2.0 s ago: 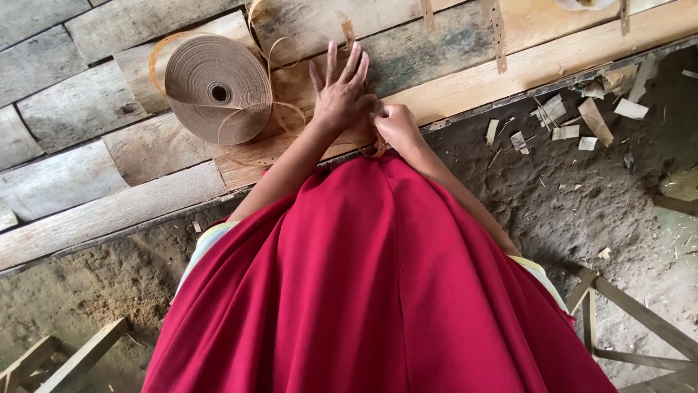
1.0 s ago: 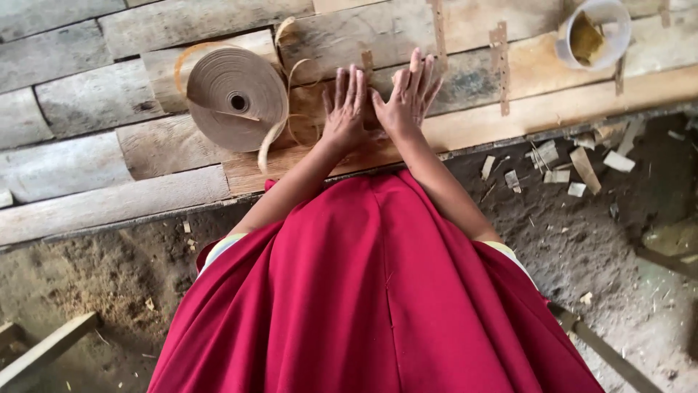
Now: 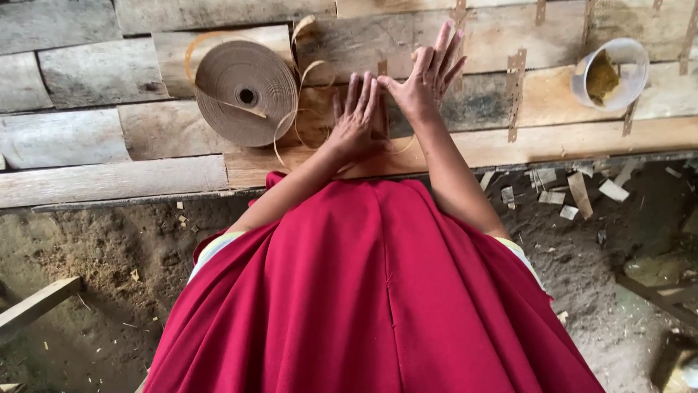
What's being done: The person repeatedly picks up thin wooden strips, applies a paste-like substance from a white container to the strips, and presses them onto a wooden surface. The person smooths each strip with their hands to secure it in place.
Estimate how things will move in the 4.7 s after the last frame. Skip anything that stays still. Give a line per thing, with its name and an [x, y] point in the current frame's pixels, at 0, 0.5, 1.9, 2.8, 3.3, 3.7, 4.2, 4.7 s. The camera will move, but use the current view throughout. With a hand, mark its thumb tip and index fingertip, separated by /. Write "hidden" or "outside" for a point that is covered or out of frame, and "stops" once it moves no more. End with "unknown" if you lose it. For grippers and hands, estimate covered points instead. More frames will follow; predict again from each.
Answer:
clear plastic cup with yellow-brown paste: [612, 74] [612, 74] [612, 74] [612, 74] [612, 74] [583, 80] [565, 87] [565, 87]
long perforated brown tape strip: [399, 150] [399, 172] [310, 136] [443, 153] [502, 125] [532, 126] [604, 97] [543, 99]
left hand: [389, 151]/[375, 83] [386, 148]/[381, 82] [439, 121]/[446, 85] [430, 63]/[432, 32] [482, 136]/[475, 152] [522, 129]/[505, 148] [549, 112]/[526, 133] [549, 105]/[538, 120]
right hand: [375, 79]/[414, 58] [384, 121]/[413, 100] [431, 139]/[444, 140] [462, 120]/[462, 125] [558, 101]/[568, 100] [586, 94]/[584, 98] [697, 83]/[692, 82] [532, 130]/[537, 88]

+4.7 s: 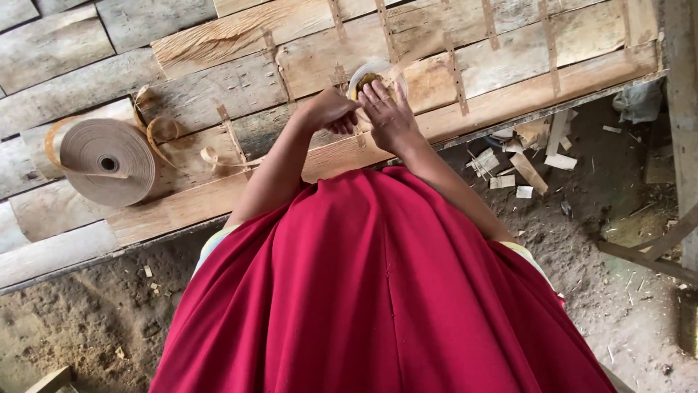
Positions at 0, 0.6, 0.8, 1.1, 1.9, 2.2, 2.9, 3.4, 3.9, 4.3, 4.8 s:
long perforated brown tape strip: [361, 103] [329, 99] [328, 101] [314, 95] [129, 43] outside outside outside outside outside outside
left hand: [357, 107]/[356, 122] [314, 88]/[316, 120] [307, 79]/[322, 99] [313, 118]/[322, 130] outside outside outside outside outside outside outside
right hand: [375, 129]/[358, 94] [373, 123]/[365, 97] [371, 129]/[363, 95] [324, 62]/[310, 69] [135, 62]/[140, 70] outside/[139, 10] outside outside outside outside outside

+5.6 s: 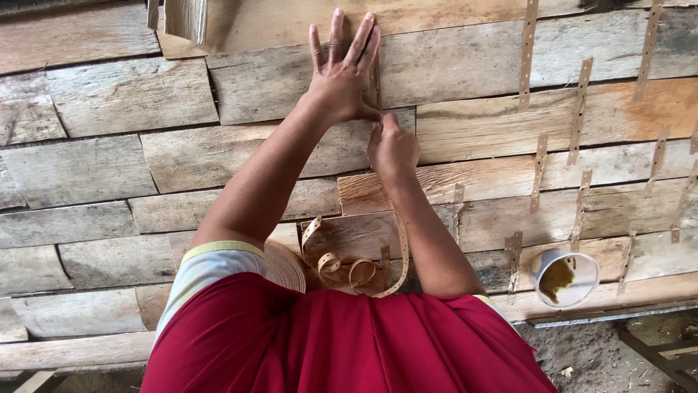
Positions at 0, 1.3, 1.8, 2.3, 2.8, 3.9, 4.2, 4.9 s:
long perforated brown tape strip: [401, 235] [384, 246] [411, 213] [406, 208] [398, 225] [631, 316] [576, 311] [588, 306]
left hand: [386, 123]/[377, 27] [392, 112]/[371, 21] [385, 121]/[377, 24] [383, 130]/[382, 27] [390, 87]/[381, 19] [553, 318]/[532, 331] [560, 298]/[552, 315] outside
right hand: [378, 122]/[381, 126] [374, 55]/[418, 23] [375, 12]/outside [370, 100]/[411, 58] [390, 126]/[408, 97] [693, 308]/outside [618, 322]/[649, 314] [554, 298]/[553, 271]

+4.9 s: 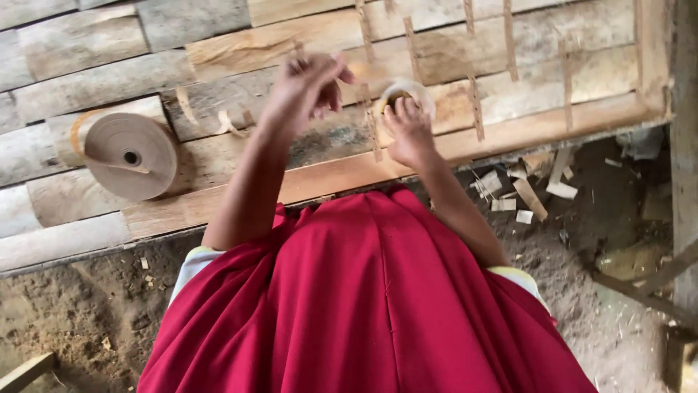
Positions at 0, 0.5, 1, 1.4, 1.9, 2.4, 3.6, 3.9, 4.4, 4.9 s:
long perforated brown tape strip: [365, 82] [288, 84] [242, 39] [243, 19] [247, 25] [245, 25] [246, 33] [254, 69] [257, 89] [254, 112]
left hand: [341, 62]/[348, 85] [284, 90]/[301, 76] outside outside outside outside [248, 9]/outside [248, 7]/outside [256, 36]/outside [252, 32]/outside
right hand: [395, 135]/[387, 108] [283, 24]/[276, 32] [250, 63]/[249, 74] [242, 41]/[246, 52] [243, 38]/[244, 48] [245, 39]/[246, 48] [242, 39]/[241, 48] [244, 40]/[241, 48] [245, 40]/[243, 48] [237, 35]/[237, 43]

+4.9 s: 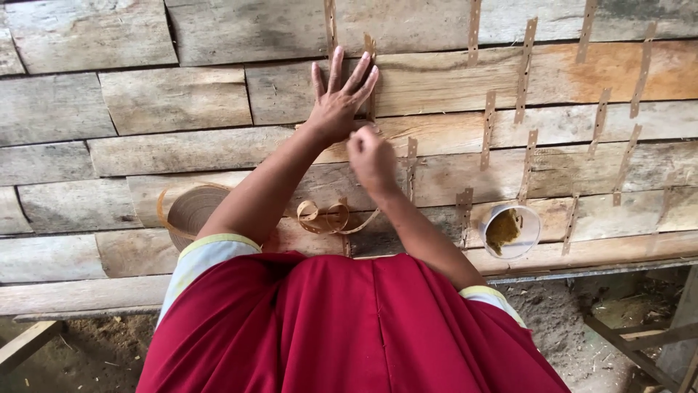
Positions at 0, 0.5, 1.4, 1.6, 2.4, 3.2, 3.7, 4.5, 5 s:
clear plastic cup with yellow-brown paste: [510, 230] [510, 230] [510, 230] [510, 230] [498, 219] [401, 198] stops
long perforated brown tape strip: [365, 221] [425, 114] [363, 170] [363, 182] [554, 249] [407, 223] [423, 193] [375, 198] [377, 233]
left hand: [374, 127]/[377, 68] [376, 129]/[362, 59] [372, 145]/[373, 64] [376, 136]/[372, 61] [480, 227]/[482, 206] [387, 234]/[399, 234] [366, 221]/[360, 234] [369, 201]/[370, 215] [351, 280]/[363, 290]
right hand: [360, 134]/[358, 141] [364, 58]/[422, 30] [363, 126]/[412, 78] [363, 135]/[408, 103] [529, 252]/[549, 247] [415, 226]/[429, 216] [485, 183]/[485, 167] [380, 235]/[379, 188] [391, 236]/[394, 191]

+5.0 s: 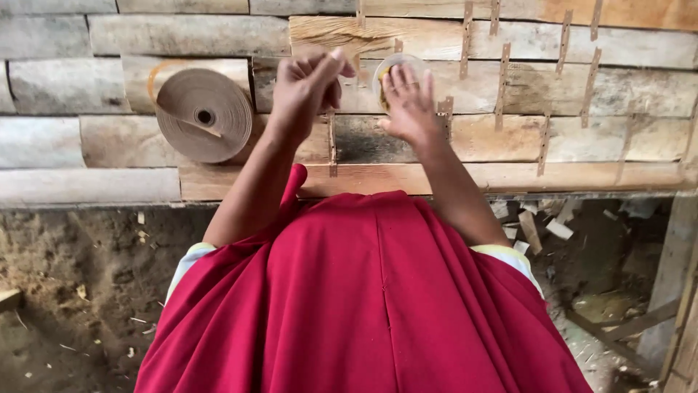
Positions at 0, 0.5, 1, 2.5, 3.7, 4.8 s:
long perforated brown tape strip: [365, 74] [336, 98] [282, 59] [283, 39] [284, 76] [307, 110]
left hand: [340, 56]/[350, 80] [337, 123]/[337, 90] [273, 14]/[277, 16] [272, 1]/outside [296, 65]/[290, 6] [282, 55]/outside
right hand: [379, 119]/[383, 71] [345, 42]/[340, 48] [287, 80]/[287, 90] [284, 64]/[283, 67] [281, 61]/[279, 70] [294, 27]/outside

